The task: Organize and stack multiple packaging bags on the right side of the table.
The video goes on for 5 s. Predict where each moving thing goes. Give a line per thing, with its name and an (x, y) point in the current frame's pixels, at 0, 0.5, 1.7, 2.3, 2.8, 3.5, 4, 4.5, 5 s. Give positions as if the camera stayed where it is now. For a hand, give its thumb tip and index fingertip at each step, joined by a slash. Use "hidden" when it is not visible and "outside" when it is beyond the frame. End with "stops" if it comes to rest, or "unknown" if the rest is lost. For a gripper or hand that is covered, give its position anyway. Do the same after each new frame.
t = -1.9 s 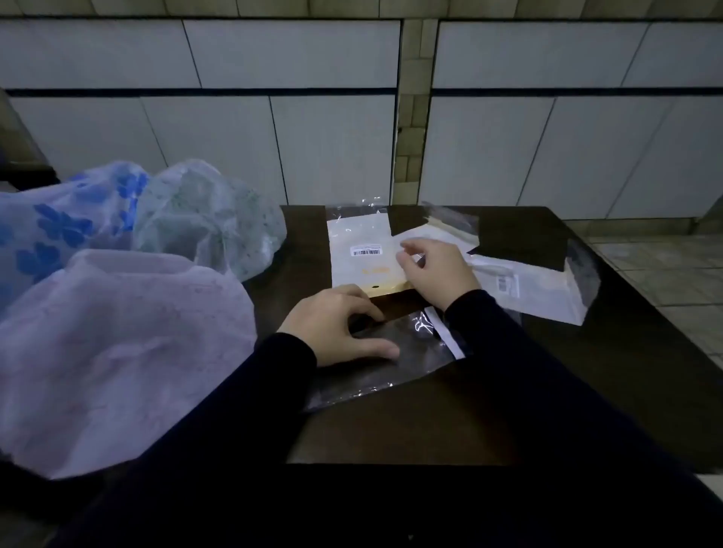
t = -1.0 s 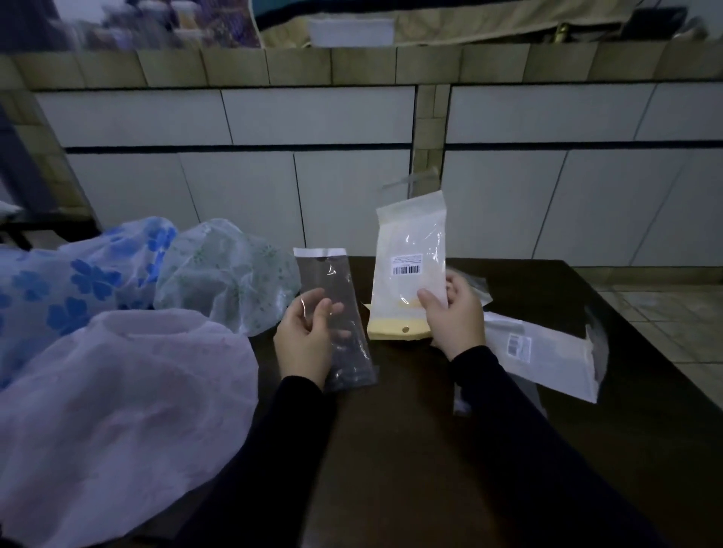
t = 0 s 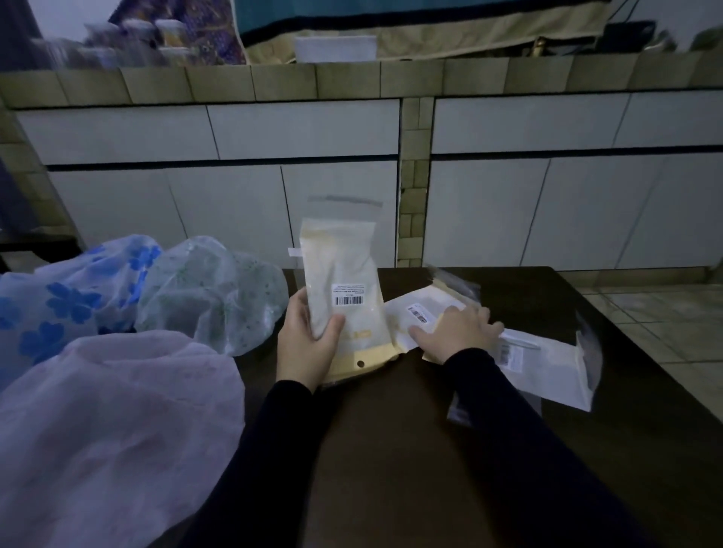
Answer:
clear plastic bag with white strip: (300, 282) hidden hidden hidden hidden (340, 305) (331, 294) (318, 304) (309, 300)
white and yellow packaging bag: (345, 296) (302, 300) (381, 240) (381, 241) (364, 244) (379, 250) (372, 243) (355, 242) hidden
white and yellow packaging bag: (427, 313) (402, 332) (400, 324) (406, 326) (393, 324) (406, 328) (392, 319) (377, 322) (365, 325)
clear plastic bag with white strip: (503, 401) (503, 401) (503, 401) (503, 401) (496, 370) (405, 340) (392, 333) (378, 334) (367, 339)
white and yellow packaging bag: (531, 364) (531, 364) (531, 364) (531, 364) (531, 364) (531, 364) (497, 350) (482, 334) (433, 282)
left hand: (341, 316)/(317, 286) (297, 311)/(281, 294) (387, 315)/(368, 298) (384, 324)/(364, 301) (372, 324)/(352, 303) (379, 324)/(362, 305) (372, 330)/(350, 296) (358, 332)/(332, 300) (348, 324)/(327, 304)
right hand: (414, 326)/(451, 318) (389, 337)/(415, 327) (401, 309)/(409, 288) (519, 336)/(508, 306) (476, 318)/(477, 307) (389, 280)/(388, 270) (462, 337)/(464, 292) (454, 299)/(455, 280) (450, 239)/(454, 228)

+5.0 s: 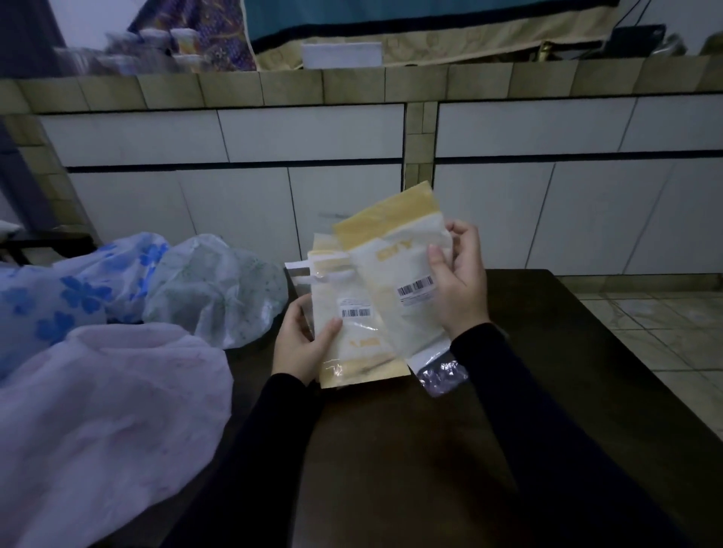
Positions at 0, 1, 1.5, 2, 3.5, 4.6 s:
clear plastic bag with white strip: (303, 296) (306, 285) (312, 277) (307, 285) hidden hidden
white and yellow packaging bag: (407, 277) (365, 302) (358, 299) (360, 304) (529, 322) (512, 323)
left hand: (340, 320)/(321, 300) (354, 318)/(323, 290) (348, 316)/(328, 282) (346, 318)/(326, 288) (420, 354)/(396, 329) (412, 346)/(398, 327)
right hand: (434, 238)/(438, 229) (393, 272)/(401, 266) (377, 275)/(387, 275) (366, 304)/(371, 298) (529, 321)/(554, 284) (463, 258)/(456, 256)

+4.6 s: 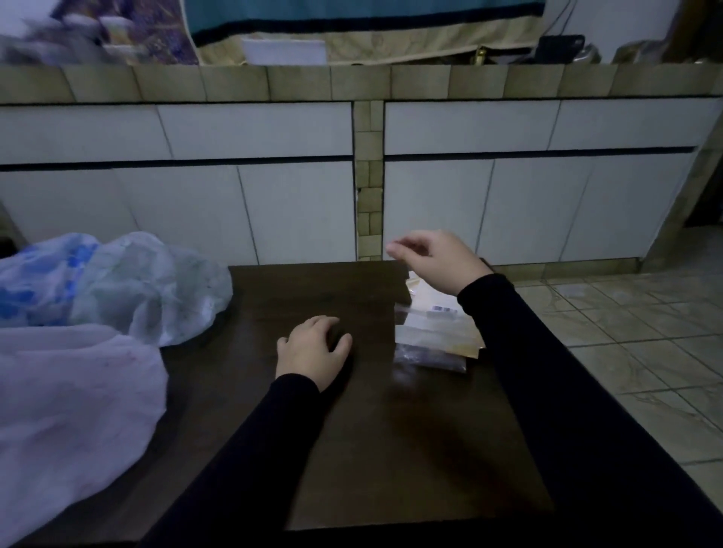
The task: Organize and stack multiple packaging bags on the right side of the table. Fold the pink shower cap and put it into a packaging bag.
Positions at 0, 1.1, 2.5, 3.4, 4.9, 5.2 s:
pink shower cap: (70, 412) (10, 444) (266, 290) (289, 332) (277, 370) (278, 364)
left hand: (349, 332)/(337, 315) (17, 358)/(41, 334) (234, 260)/(241, 253) (212, 311)/(212, 319) (322, 380)/(295, 324) (284, 408)/(279, 331)
right hand: (386, 246)/(382, 245) (132, 346)/(154, 370) (329, 237)/(356, 209) (349, 262)/(341, 296) (322, 324)/(316, 323) (327, 346)/(323, 321)

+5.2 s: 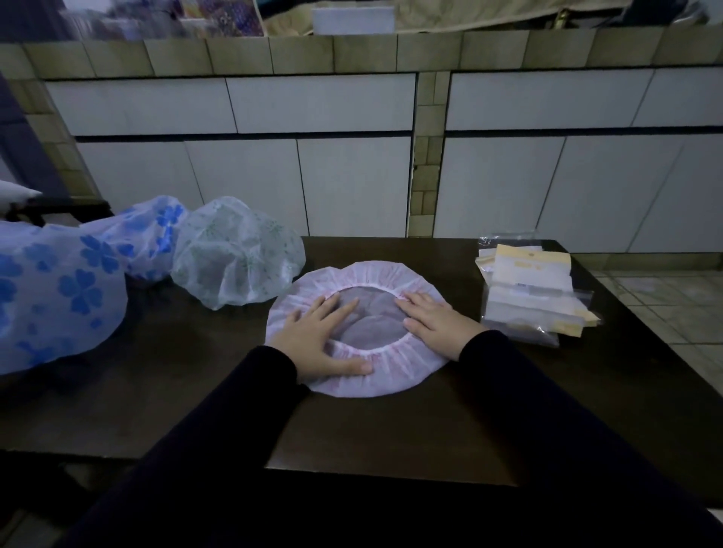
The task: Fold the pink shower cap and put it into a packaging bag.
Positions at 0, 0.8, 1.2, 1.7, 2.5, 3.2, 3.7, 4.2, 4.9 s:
pink shower cap: (361, 328) (378, 337) (375, 338) (362, 341) (363, 316) (375, 301) (366, 308) (357, 308) (368, 316)
left hand: (371, 368)/(359, 298) (370, 299)/(350, 270) (373, 307)/(353, 281) (337, 338)/(332, 331) (328, 355)/(328, 338) (310, 287)/(303, 314) (316, 290)/(309, 300) (316, 293)/(311, 290) (366, 315)/(353, 281)
right hand: (404, 316)/(398, 292) (379, 281)/(374, 266) (382, 301)/(383, 281) (398, 351)/(398, 333) (412, 360)/(409, 341) (430, 278)/(434, 301) (412, 273)/(427, 249) (382, 294)/(385, 268) (400, 291)/(402, 282)

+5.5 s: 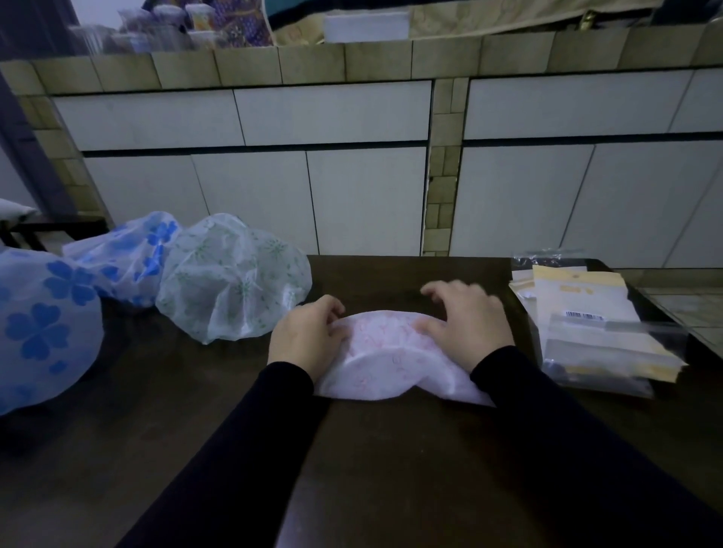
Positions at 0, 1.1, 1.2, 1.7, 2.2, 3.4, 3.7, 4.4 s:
pink shower cap: (387, 356) (401, 363) (416, 362) (410, 343) (420, 327) (410, 321) (410, 319) (404, 310)
left hand: (345, 321)/(342, 312) (383, 360)/(382, 326) (400, 345)/(401, 320) (383, 349)/(393, 336) (388, 380)/(397, 363) (369, 342)/(364, 341) (369, 343)/(378, 341) (378, 348)/(376, 345)
right hand: (414, 314)/(418, 294) (420, 372)/(417, 338) (421, 370)/(440, 341) (424, 372)/(415, 354) (426, 365)/(416, 349) (410, 355)/(422, 368) (411, 358)/(404, 349) (413, 355)/(418, 352)

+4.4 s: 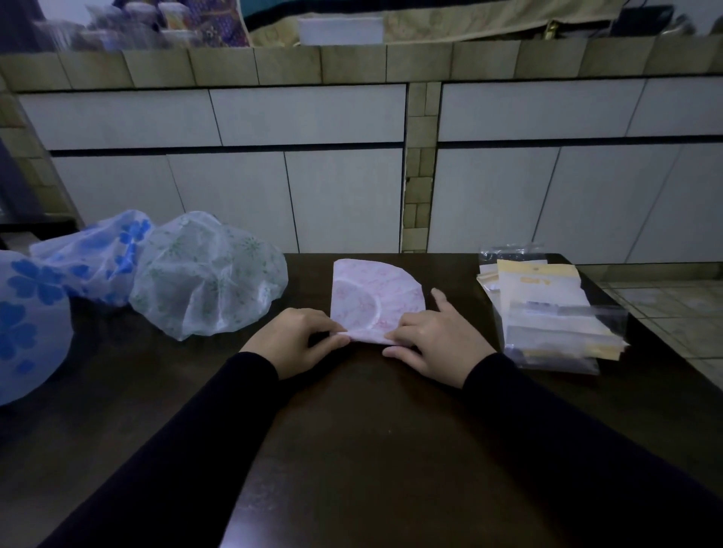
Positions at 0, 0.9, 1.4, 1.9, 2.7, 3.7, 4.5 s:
pink shower cap: (375, 302) (374, 304) (374, 303) (371, 306) (371, 309) (372, 311) (370, 323)
left hand: (350, 338)/(349, 336) (342, 326)/(354, 321) (356, 344)/(353, 327) (353, 348)/(348, 340) (347, 320)/(347, 318) (357, 342)/(358, 329) (353, 323)/(350, 319)
right hand: (383, 344)/(389, 342) (389, 317)/(387, 315) (381, 340)/(385, 337) (386, 344)/(383, 327) (386, 314)/(395, 311) (388, 343)/(386, 323) (391, 319)/(386, 300)

